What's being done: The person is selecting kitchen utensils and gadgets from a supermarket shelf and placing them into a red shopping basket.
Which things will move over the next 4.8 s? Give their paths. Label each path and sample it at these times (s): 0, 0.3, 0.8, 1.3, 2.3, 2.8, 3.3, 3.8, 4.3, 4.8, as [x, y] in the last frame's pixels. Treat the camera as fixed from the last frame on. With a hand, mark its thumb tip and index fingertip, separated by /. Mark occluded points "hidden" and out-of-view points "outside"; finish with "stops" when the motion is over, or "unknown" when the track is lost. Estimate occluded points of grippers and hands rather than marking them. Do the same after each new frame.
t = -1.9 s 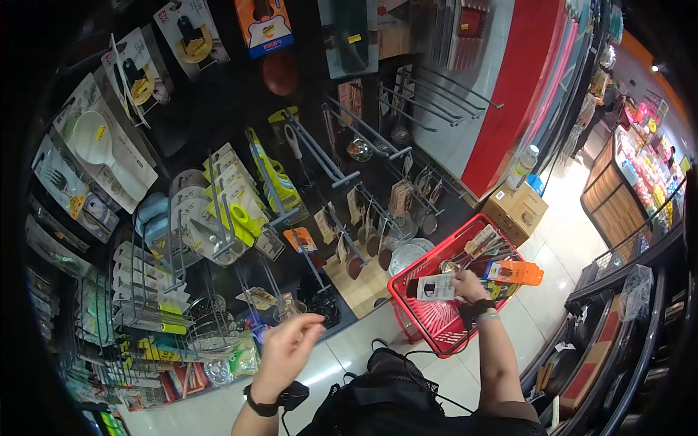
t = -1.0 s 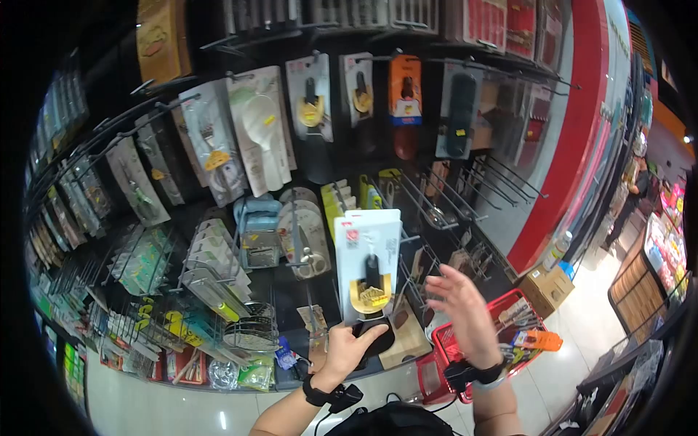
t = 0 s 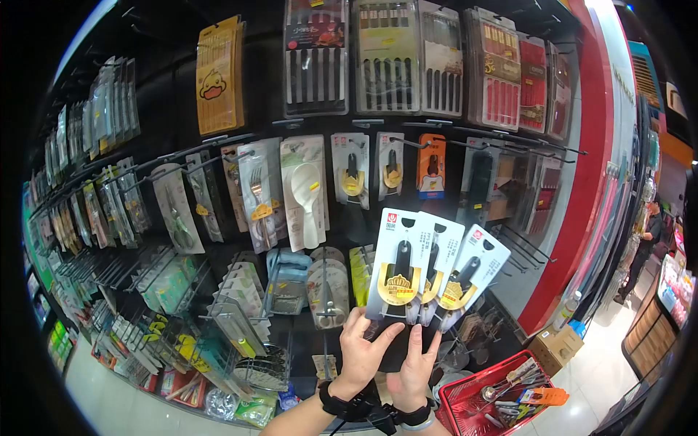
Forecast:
black rice paddle on white card: [399, 280] [435, 264] [425, 205] [401, 184] [401, 179] [401, 179] [401, 179] [401, 179] hidden hidden
black rice paddle on white card: [432, 278] [463, 278] [482, 287] [497, 290] [384, 256] [355, 210] [351, 187] stops
black rice paddle on white card: [459, 289] [496, 293] [510, 298] [524, 301] [427, 288] [440, 294] [440, 293] [410, 289] [425, 204] [402, 192]
left hand: [399, 326]/[388, 313] [417, 303]/[409, 296] [414, 233]/[411, 237] [397, 216]/[394, 219] [359, 279]/[349, 275] [344, 234]/[333, 231] [339, 217]/[327, 215] [404, 291]/[399, 282] [422, 208]/[415, 210] [398, 193]/[387, 198]
right hand: [421, 328]/[426, 319] [457, 323]/[459, 314] [476, 325]/[481, 317] [488, 324]/[494, 316] [405, 330]/[403, 317] [425, 331]/[415, 324] [431, 330]/[418, 323] [425, 328]/[396, 316] [448, 330]/[426, 317] [492, 339]/[474, 337]

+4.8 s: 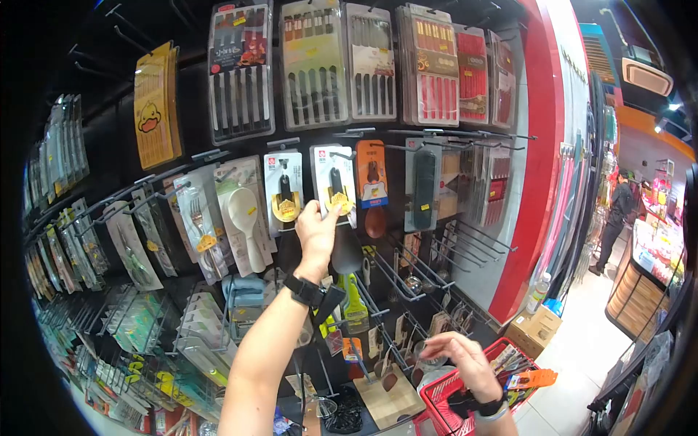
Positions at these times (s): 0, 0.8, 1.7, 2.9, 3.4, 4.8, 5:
shiny steel ladle with cardboard label: [501, 361] [501, 361] [501, 361] [497, 345] [483, 353] [432, 289] [420, 282]
left hand: [335, 204]/[325, 210] [352, 402]/[359, 404] [423, 430]/[416, 425] [437, 428]/[429, 423] [459, 388]/[464, 383] [418, 308]/[435, 311] [408, 298]/[423, 299]
right hand: [451, 344]/[432, 343] [480, 427]/[477, 430] [512, 364]/[513, 363] [512, 330]/[515, 328] [505, 318]/[505, 315] [511, 366]/[509, 357] [516, 375]/[513, 370]

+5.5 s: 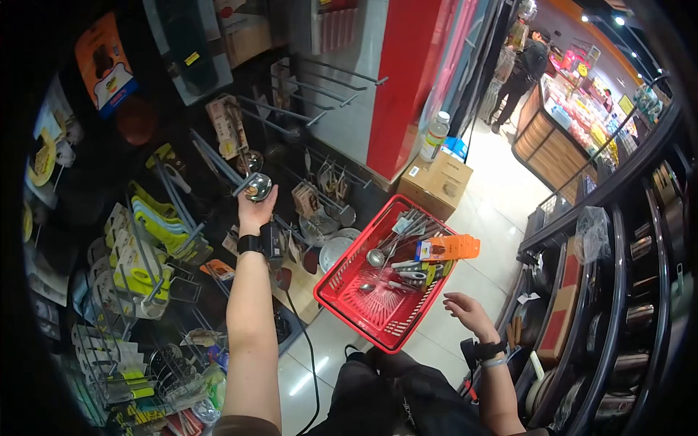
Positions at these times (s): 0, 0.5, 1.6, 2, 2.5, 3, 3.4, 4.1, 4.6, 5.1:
left hand: [237, 189]/[256, 183] [272, 225]/[282, 222] [349, 359]/[349, 354] [350, 362]/[345, 358] [358, 363]/[350, 359] [351, 352]/[343, 347] [344, 375]/[336, 371] stops
right hand: [447, 303]/[443, 296] [427, 241]/[425, 239] [415, 218]/[416, 227] [413, 241]/[414, 240] [433, 251]/[431, 232] [419, 233]/[420, 228] [405, 216]/[399, 223] [408, 219]/[421, 221] [408, 218]/[418, 216] [410, 220]/[423, 219]

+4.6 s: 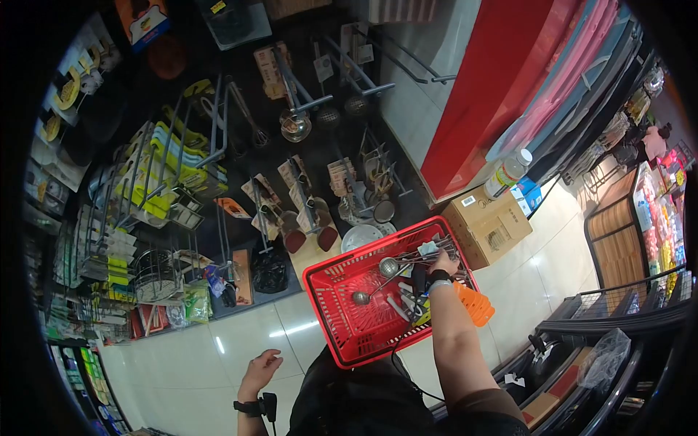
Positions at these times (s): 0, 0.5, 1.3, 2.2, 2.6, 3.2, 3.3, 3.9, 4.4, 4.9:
perforated steel skimmer ladle: [392, 280] [390, 283] [383, 284] [387, 274] [367, 282] [371, 238] [374, 232] [354, 211] [338, 164] [330, 126]
left hand: [281, 361]/[278, 354] [281, 363]/[278, 355] [278, 382]/[276, 377] [301, 328]/[296, 313] [323, 317]/[332, 296] [348, 289]/[359, 281] [355, 287]/[365, 282] [347, 270]/[357, 266] [337, 223]/[348, 223] [324, 159]/[332, 162]
right hand: [440, 248]/[453, 250] [441, 251]/[455, 257] [400, 268]/[398, 269] [402, 255]/[399, 254] [396, 243]/[393, 234] [377, 214]/[375, 195] [377, 212]/[372, 195] [360, 185]/[354, 176] [378, 219]/[388, 195] [429, 286]/[428, 276]

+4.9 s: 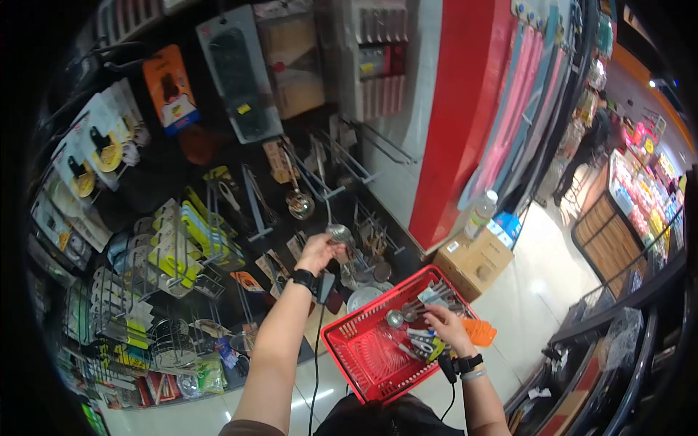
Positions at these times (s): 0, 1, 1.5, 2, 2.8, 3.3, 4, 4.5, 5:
perforated steel skimmer ladle: [328, 199] [319, 169] stops
perforated steel skimmer ladle with blue tag: hidden hidden hidden hidden [422, 289] [415, 292] [422, 292] [400, 292] [371, 293]
perforated steel skimmer ladle with blue tag: hidden hidden hidden hidden hidden hidden [427, 295] [408, 295] [409, 301]
left hand: [324, 227]/[331, 228] [335, 277]/[342, 275] [324, 360]/[326, 353] [323, 373]/[323, 366] unknown
right hand: [430, 312]/[428, 304] [444, 288]/[453, 281] [440, 282]/[450, 277] [433, 275]/[443, 273] [424, 290]/[425, 294] [414, 292]/[414, 297] [418, 286]/[416, 287] [394, 292]/[387, 291] [396, 297]/[388, 292]

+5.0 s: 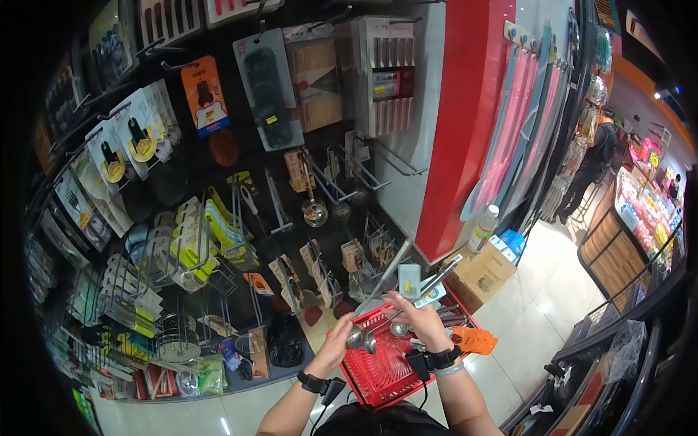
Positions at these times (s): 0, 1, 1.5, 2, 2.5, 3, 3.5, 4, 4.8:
perforated steel skimmer ladle with blue tag: [378, 290] [355, 254] [343, 211] [340, 206] [338, 189] stops
perforated steel skimmer ladle with blue tag: [412, 303] [430, 319] [450, 326] [459, 334] [425, 308] [405, 295] [400, 299] [392, 266] [384, 230]
left hand: [346, 320]/[355, 313] [341, 288]/[353, 285] [332, 239]/[347, 242] [329, 237]/[342, 241] [395, 328]/[398, 315] [380, 324]/[386, 328] [368, 329]/[371, 323] [375, 306]/[381, 302] [362, 262]/[373, 265]
right hand: [400, 298]/[394, 295] [422, 315]/[414, 311] [442, 321]/[434, 318] [446, 326]/[440, 323] [414, 303]/[409, 303] [425, 292]/[451, 270] [437, 267]/[435, 255] [416, 210]/[418, 201] [406, 211]/[422, 197]

